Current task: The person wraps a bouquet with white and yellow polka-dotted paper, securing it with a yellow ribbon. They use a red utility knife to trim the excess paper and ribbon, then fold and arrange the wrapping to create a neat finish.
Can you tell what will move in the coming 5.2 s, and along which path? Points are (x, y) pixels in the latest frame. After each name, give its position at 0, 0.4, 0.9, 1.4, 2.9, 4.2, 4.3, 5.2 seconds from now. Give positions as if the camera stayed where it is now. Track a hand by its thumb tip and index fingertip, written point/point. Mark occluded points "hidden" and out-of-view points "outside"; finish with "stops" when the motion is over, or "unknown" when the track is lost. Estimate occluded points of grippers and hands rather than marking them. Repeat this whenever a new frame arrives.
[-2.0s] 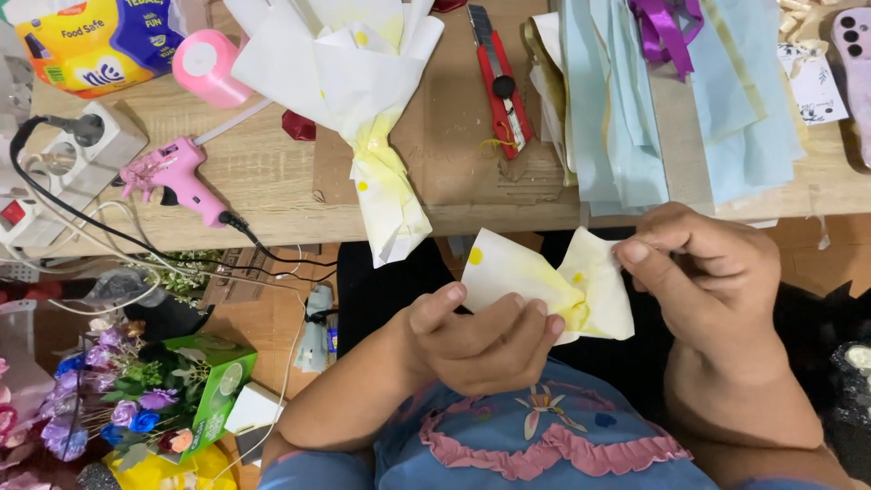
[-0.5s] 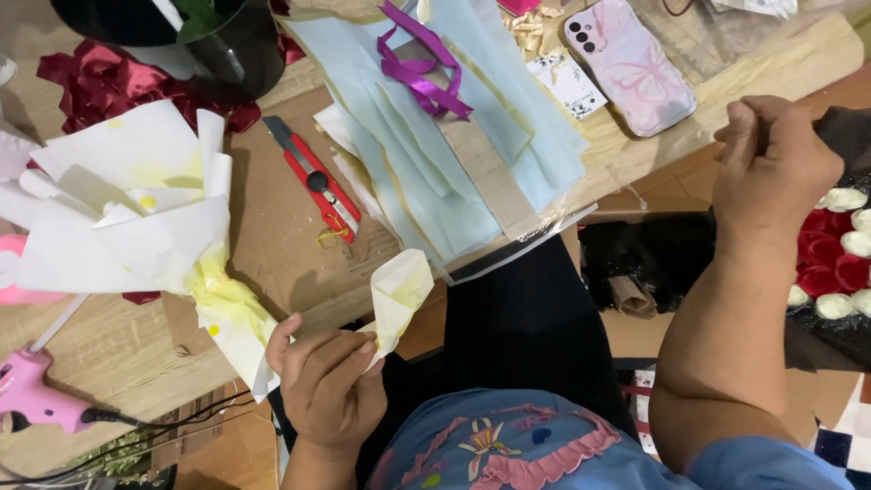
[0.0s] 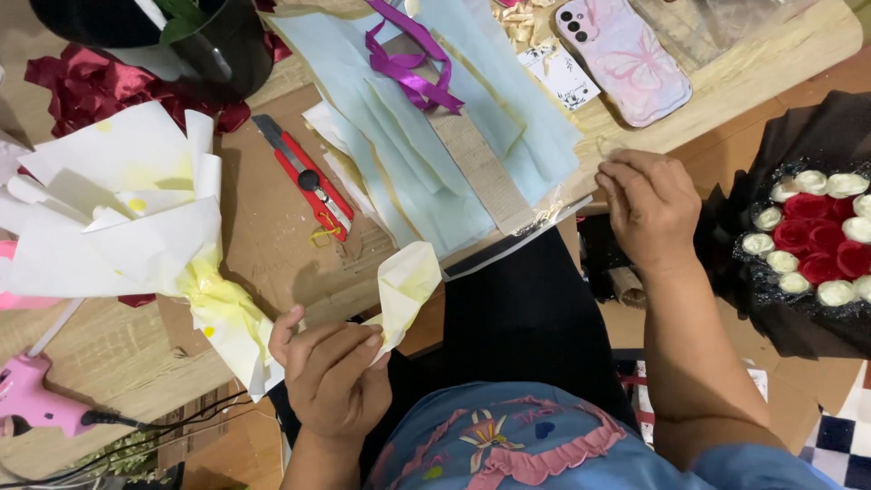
small white and yellow paper piece: (403, 293) (400, 294) (452, 276) (417, 277) (476, 302) (459, 126) (459, 124) (463, 117)
metal ruler: (476, 163) (476, 163) (476, 163) (476, 163) (476, 163) (476, 163) (476, 163) (411, 95)
strip of clear tape: (604, 152) (613, 154) (603, 182) stops
left hand: (380, 345)/(379, 345) (375, 349)/(373, 354) (403, 315)/(407, 306) (363, 329)/(363, 324) (416, 339)/(428, 326) (414, 160)/(412, 161) (414, 161)/(412, 155) (413, 152)/(395, 143)
right hand: (600, 166)/(608, 164) (608, 197)/(600, 166) (467, 350)/(488, 234) (469, 272)/(476, 264) (520, 266)/(523, 264) (525, 121)/(520, 85) (537, 110)/(526, 75) (449, 166)/(444, 144)

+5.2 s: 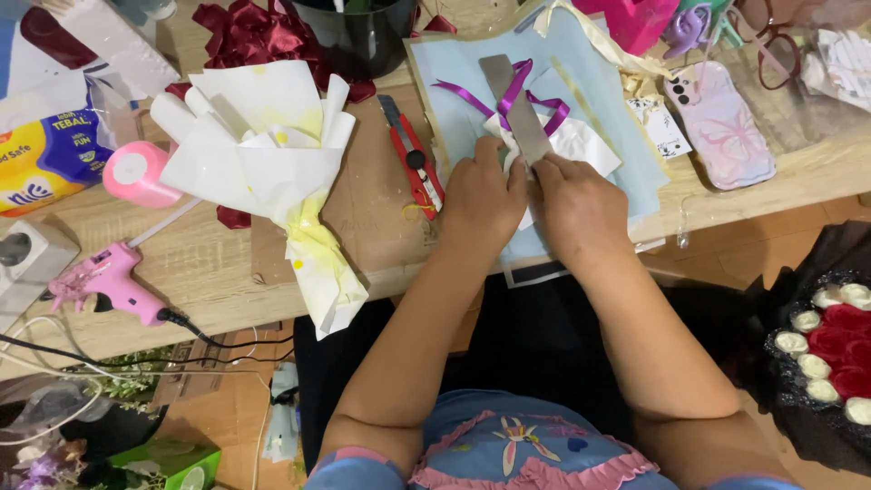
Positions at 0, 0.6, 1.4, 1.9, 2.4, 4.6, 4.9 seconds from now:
purple ribbon: (514, 98) (510, 94) (588, 25) (576, 36) (565, 45) hidden (632, 20)
metal ruler: (520, 116) (532, 141) (534, 138) (546, 133) (542, 137) stops
left hand: (515, 162)/(497, 152) (494, 208)/(482, 178) (573, 240)/(558, 181) (577, 237)/(561, 179) (577, 236)/(561, 181) stops
right hand: (537, 185)/(537, 165) (555, 148)/(558, 129) outside unknown

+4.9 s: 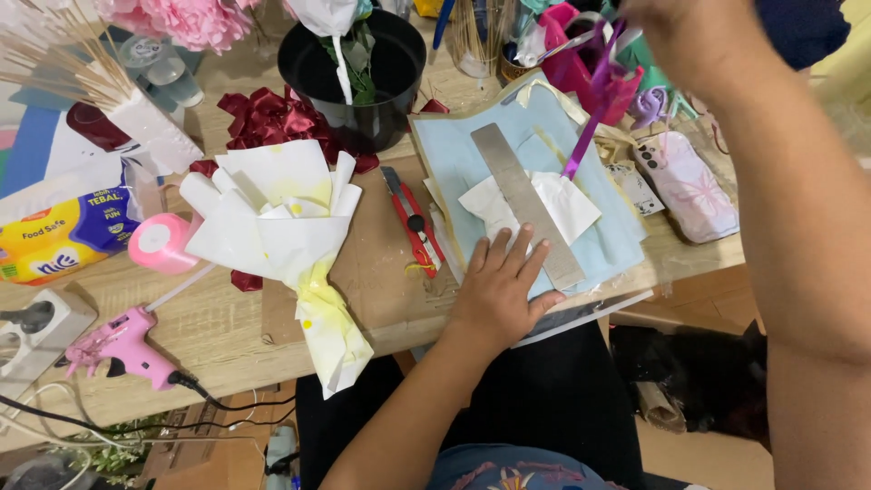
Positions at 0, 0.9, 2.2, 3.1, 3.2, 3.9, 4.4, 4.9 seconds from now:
white and yellow paper bouquet wrap: (288, 245) (286, 245) (397, 201) (310, 223) (334, 213) (406, 225) (440, 210) (401, 213)
purple ribbon: (596, 102) (603, 147) stops
left hand: (562, 295)/(546, 245) (316, 301)/(248, 286) (407, 320)/(368, 285) (369, 330)/(365, 294) (389, 323)/(383, 285) (435, 326)/(423, 291) (464, 355)/(405, 297) (435, 334)/(394, 306)
right hand: (645, 12)/(616, 9) (590, 262)/(575, 236) (429, 286)/(422, 301) (699, 232)/(705, 235) (713, 232)/(718, 236) (661, 266)/(667, 258) (445, 328)/(457, 300) (445, 305)/(459, 270)

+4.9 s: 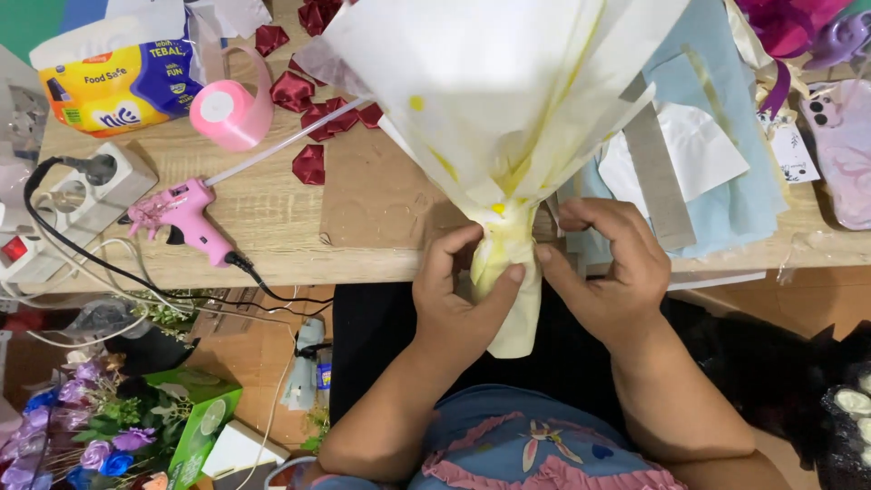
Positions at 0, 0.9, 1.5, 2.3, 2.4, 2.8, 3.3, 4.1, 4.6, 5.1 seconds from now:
white and yellow paper bouquet wrap: (504, 122) (364, 103) (261, 112) (352, 121) (353, 120) (392, 127) (444, 120) (408, 139) (444, 146) (435, 143)
red utility knife: (518, 158) (518, 158) (518, 158) (496, 125) (491, 137) (524, 139) (495, 261) (525, 264) (525, 273) (520, 270)
left hand: (519, 270)/(478, 230) (443, 261)/(405, 225) (386, 245)/(341, 222) (395, 257)/(365, 217) (392, 261)/(370, 217) (391, 255)/(417, 206) (420, 252)/(436, 216) (428, 242)/(436, 211) (445, 250)/(439, 200) (438, 247)/(400, 184)
right hand: (542, 241)/(571, 204) (561, 246)/(570, 225) (571, 239)/(582, 217) (497, 159)/(507, 126) (498, 166)/(506, 129) (543, 184)/(555, 127) (507, 272)/(494, 261) (533, 276)/(524, 261) (541, 287)/(533, 278) (535, 283)/(525, 269)

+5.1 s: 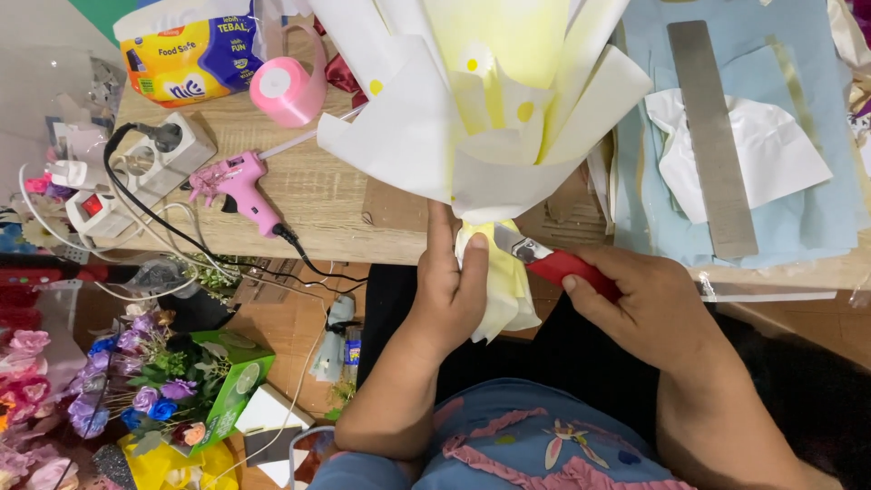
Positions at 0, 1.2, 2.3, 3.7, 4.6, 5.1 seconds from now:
white and yellow paper bouquet wrap: (483, 129) (437, 134) (447, 129) (449, 128) (470, 121) (469, 120)
red utility knife: (558, 265) (539, 282) (541, 279) (536, 285) (546, 288) (545, 291)
left hand: (477, 235)/(444, 169) (472, 228)/(494, 214) (469, 241)/(483, 200) (457, 236)/(466, 193) (445, 240)/(478, 210) (443, 245)/(483, 225)
right hand: (573, 280)/(563, 265) (554, 296)/(537, 284) (555, 292)/(537, 274) (552, 295)/(529, 279) (560, 299)/(537, 284) (561, 304)/(533, 278)

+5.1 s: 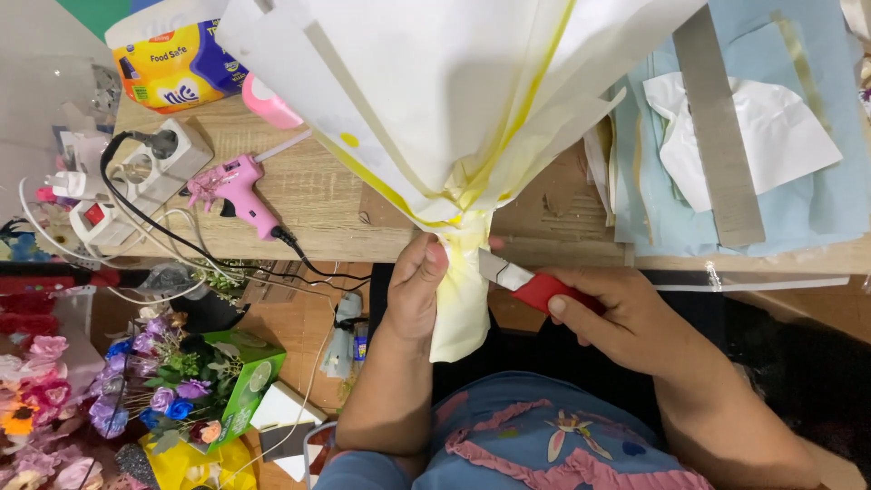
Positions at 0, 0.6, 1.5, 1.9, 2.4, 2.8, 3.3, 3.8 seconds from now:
white and yellow paper bouquet wrap: (456, 116) (452, 114) (438, 112) (417, 109) (366, 114) (341, 129) (375, 124) (434, 128)
red utility knife: (538, 287) (539, 286) (533, 290) (532, 286) (516, 284) (508, 275) (546, 275) (530, 276)
left hand: (435, 244)/(476, 222) (438, 245)/(479, 228) (431, 245)/(471, 219) (435, 247)/(477, 220) (430, 249)/(469, 222) (428, 252)/(460, 223) (425, 230)/(419, 187) (452, 235)/(442, 187)
right hand: (556, 299)/(527, 274) (555, 299)/(531, 274) (549, 301)/(525, 273) (543, 298)/(527, 272) (521, 294)/(503, 276) (522, 289)/(508, 260) (535, 303)/(532, 256) (536, 300)/(532, 245)

